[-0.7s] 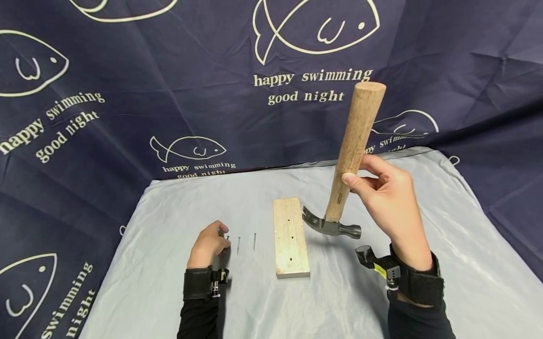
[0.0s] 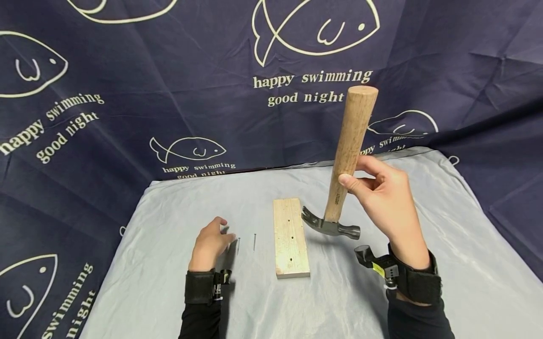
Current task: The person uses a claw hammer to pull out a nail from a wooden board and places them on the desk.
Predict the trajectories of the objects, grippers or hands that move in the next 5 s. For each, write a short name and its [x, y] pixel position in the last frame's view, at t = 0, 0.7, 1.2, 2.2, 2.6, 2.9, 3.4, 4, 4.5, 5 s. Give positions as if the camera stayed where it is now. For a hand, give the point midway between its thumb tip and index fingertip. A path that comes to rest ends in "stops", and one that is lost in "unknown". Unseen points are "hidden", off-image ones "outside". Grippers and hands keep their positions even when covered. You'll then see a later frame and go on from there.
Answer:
claw hammer with wooden handle: [344, 169] [316, 181] [296, 193] [258, 197] [239, 201] [228, 212] [213, 227] [205, 243] [209, 247] [213, 249]
left hand: [227, 230] [300, 208] [300, 221] [264, 220] [245, 222] [233, 226] [218, 232] [207, 244] [211, 248] [213, 252]
right hand: [339, 171] [312, 185] [292, 198] [300, 185] [316, 185] [335, 194] [354, 206] [362, 212] [360, 214] [357, 213]

